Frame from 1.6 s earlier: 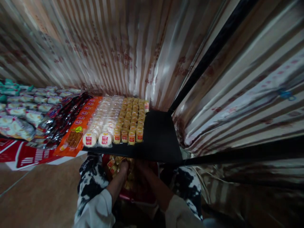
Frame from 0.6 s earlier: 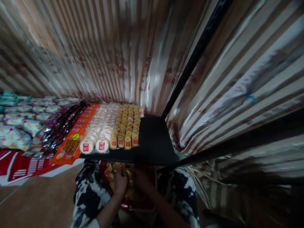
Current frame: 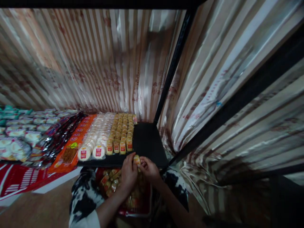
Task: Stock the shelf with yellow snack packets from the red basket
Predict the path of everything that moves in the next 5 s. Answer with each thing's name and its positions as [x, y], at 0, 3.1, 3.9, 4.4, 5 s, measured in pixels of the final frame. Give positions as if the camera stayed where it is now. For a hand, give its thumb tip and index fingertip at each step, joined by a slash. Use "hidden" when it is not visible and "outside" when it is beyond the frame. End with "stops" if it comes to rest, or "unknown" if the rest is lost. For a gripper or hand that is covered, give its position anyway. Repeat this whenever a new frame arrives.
yellow snack packet with red label: [137, 160] [136, 121] stops
left hand: [133, 163]/[135, 154] [141, 147]/[140, 144] unknown

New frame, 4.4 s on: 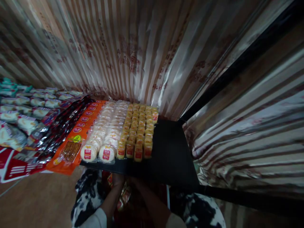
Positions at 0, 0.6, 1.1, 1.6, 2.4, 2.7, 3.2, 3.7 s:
yellow snack packet with red label: hidden hidden [146, 199] [169, 159] [159, 122] stops
left hand: [125, 165]/[122, 164] [125, 182]/[126, 175] [147, 202]/[151, 189] [167, 169]/[166, 154] [165, 138]/[159, 131] [165, 138]/[159, 129] [167, 146]/[160, 138] [155, 174]/[160, 164]

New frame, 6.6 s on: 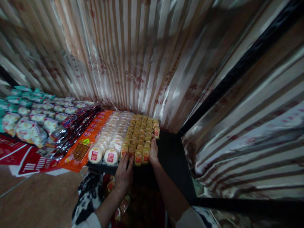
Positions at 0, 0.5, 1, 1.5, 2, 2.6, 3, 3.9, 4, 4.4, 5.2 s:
left hand: [128, 167]/[134, 156] [130, 165]/[134, 155] [132, 165]/[133, 153] [134, 165]/[135, 153] [136, 165]/[135, 153] [134, 165]/[136, 152] [131, 165]/[136, 152] [129, 163]/[134, 150] [130, 164]/[134, 150] [133, 166]/[134, 153] [135, 170]/[139, 161]
right hand: [154, 139]/[152, 134] [155, 138]/[153, 134] [139, 137]/[136, 134] [136, 134]/[134, 135] [135, 128]/[134, 128] [136, 122]/[136, 125] [136, 119]/[135, 120] [139, 117]/[137, 117] [141, 121]/[140, 118] [137, 171]/[133, 165] [140, 170]/[137, 158]

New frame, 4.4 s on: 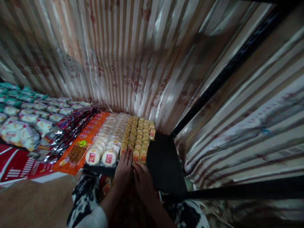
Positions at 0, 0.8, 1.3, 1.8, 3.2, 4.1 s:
left hand: [131, 166]/[133, 153] [133, 169]/[137, 161] [135, 169]/[139, 159] [135, 169]/[140, 159] [134, 168]/[140, 156] [137, 169]/[140, 159]
right hand: [136, 171]/[131, 165] [138, 170]/[135, 158] [138, 170]/[136, 159] [139, 170]/[136, 159] [141, 143]/[136, 141] [142, 135]/[138, 132]

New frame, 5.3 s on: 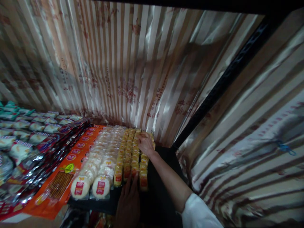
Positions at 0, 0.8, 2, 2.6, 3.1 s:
left hand: [135, 195]/[140, 181] [133, 197]/[140, 180] [134, 199]/[143, 185] [143, 194]/[144, 181] [141, 194]/[143, 180]
right hand: [139, 140]/[135, 138] [145, 180]/[150, 168] [143, 177]/[146, 174] [146, 181]/[145, 176] [148, 163]/[144, 156]

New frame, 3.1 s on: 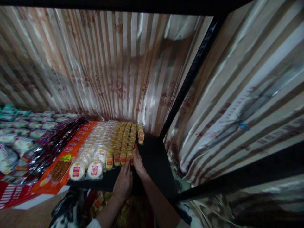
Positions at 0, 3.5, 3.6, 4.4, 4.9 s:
right hand: [136, 148]/[134, 143] [136, 127]/[134, 125] [136, 127]/[133, 125] [145, 134]/[147, 132] [140, 132]/[140, 129]

